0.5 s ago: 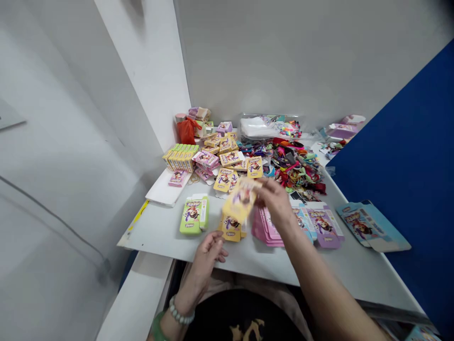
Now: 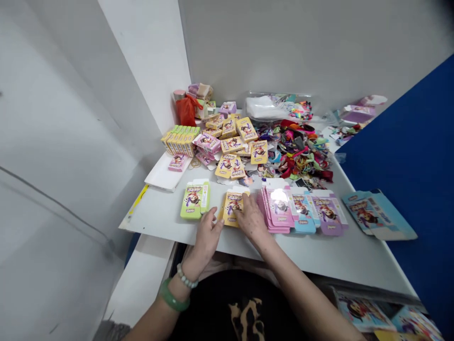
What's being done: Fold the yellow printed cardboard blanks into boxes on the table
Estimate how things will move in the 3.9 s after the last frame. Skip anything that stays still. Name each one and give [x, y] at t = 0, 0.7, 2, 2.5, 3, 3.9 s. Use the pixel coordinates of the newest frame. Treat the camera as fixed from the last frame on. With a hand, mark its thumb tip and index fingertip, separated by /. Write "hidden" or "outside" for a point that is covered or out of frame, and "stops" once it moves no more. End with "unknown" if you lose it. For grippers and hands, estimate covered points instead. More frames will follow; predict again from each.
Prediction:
yellow printed cardboard box: [233, 207] [235, 203] [229, 246] [236, 240] [240, 261] [237, 261]
left hand: [222, 219]/[218, 209] [228, 216]/[225, 207] [235, 232]/[229, 226] [230, 231]/[220, 214] [233, 242]/[229, 232] [240, 240]/[240, 239]
right hand: [238, 209]/[241, 195] [236, 216]/[235, 202] [232, 235]/[228, 226] [240, 228]/[241, 212] [241, 243]/[245, 240] [245, 245]/[245, 251]

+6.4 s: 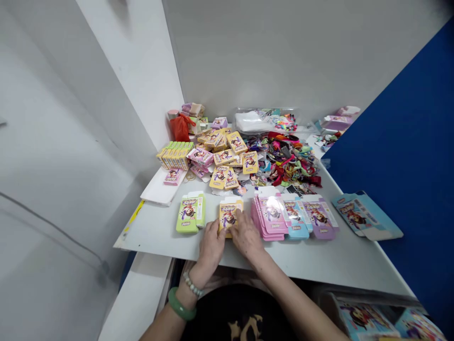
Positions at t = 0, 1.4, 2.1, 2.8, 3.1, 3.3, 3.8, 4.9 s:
yellow printed cardboard box: [228, 216] [221, 264] [228, 251] [233, 278] [231, 273] [234, 277] [237, 279] [227, 229]
right hand: [235, 226]/[235, 210] [225, 252]/[226, 252] [234, 242]/[234, 223] [234, 255]/[235, 242] [238, 255]/[239, 260] [237, 255]/[240, 260] [246, 259]/[237, 262] [230, 231]/[228, 224]

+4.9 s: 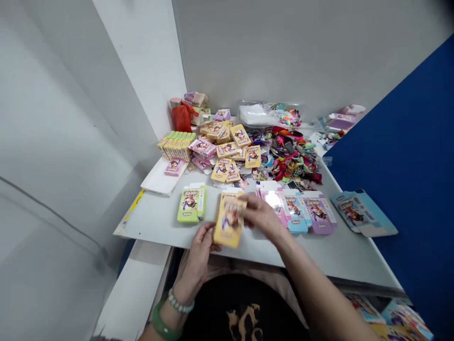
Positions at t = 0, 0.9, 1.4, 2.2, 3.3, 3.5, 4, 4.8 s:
yellow printed cardboard box: [229, 220] [241, 143] stops
yellow printed cardboard box: hidden [231, 207] [225, 228] [226, 251] [233, 262] [239, 272] [236, 261] [239, 264]
left hand: [216, 227]/[215, 226] [227, 220]/[223, 212] [219, 217]/[230, 218] [225, 233]/[223, 230] [229, 250]/[222, 241] [232, 253]/[223, 253] [231, 240]/[230, 236] [241, 249]/[240, 241]
right hand: [232, 222]/[229, 215] [233, 222]/[236, 206] [234, 229]/[231, 227] [224, 238]/[224, 225] [237, 247]/[240, 244] [235, 247]/[241, 248] [237, 241]/[237, 222] [240, 240]/[239, 246]

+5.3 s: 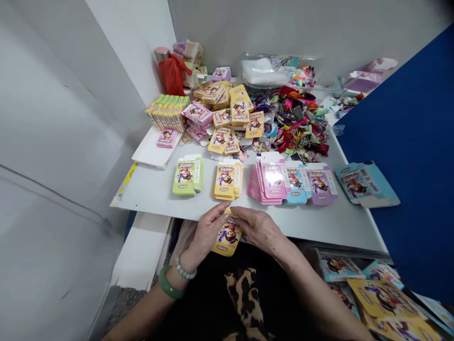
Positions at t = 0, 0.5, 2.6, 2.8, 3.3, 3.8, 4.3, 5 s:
yellow printed cardboard box: [228, 234] [221, 230] [235, 86] stops
yellow printed cardboard box: [226, 180] [226, 180] [220, 211] [220, 217] [219, 222] [228, 214] [234, 222] [229, 232]
left hand: [231, 215]/[230, 203] [222, 207]/[219, 205] unknown
right hand: [236, 218]/[228, 222] [228, 210]/[221, 207] [231, 206]/[225, 199] [231, 210]/[220, 195] [224, 212]/[221, 205] [232, 208]/[234, 194] [238, 208]/[234, 198] [234, 216]/[241, 220]

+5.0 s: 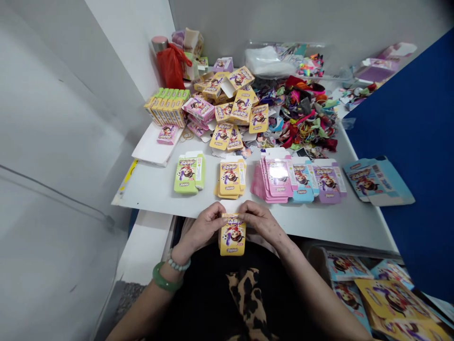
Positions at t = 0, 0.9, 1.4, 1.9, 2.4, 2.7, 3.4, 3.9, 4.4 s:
yellow printed cardboard box: [233, 232] [229, 229] [231, 230] [229, 229] [225, 228] [222, 232] [224, 237] [230, 98] [235, 115]
left hand: [231, 219]/[223, 218] [231, 212]/[232, 206] [234, 210]/[235, 204] [231, 210]/[230, 202] [226, 208]/[227, 201] [223, 207]/[220, 206] [218, 205]/[215, 215] [212, 205]/[215, 204] [216, 195]/[214, 184]
right hand: [237, 215]/[244, 219] [233, 215]/[237, 216] [235, 206]/[231, 207] [238, 214]/[226, 210] [234, 216]/[222, 207] [228, 215]/[220, 208] [225, 215]/[222, 216] [244, 111]/[243, 103] [229, 184]/[234, 168]

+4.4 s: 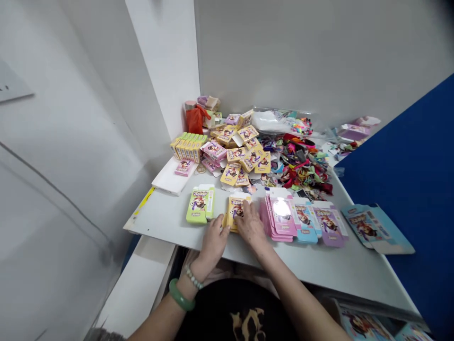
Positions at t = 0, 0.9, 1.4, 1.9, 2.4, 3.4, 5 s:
yellow printed cardboard box: [249, 158] [254, 176] stops
yellow printed cardboard box: [238, 212] [231, 225] [229, 254] [228, 245] [239, 251] [240, 268] [247, 274]
left hand: [227, 225]/[225, 215] [229, 218]/[230, 218] [229, 232]/[245, 238] [236, 235]/[231, 231] [236, 241]/[227, 224] [243, 249]/[235, 238] [250, 254]/[247, 240]

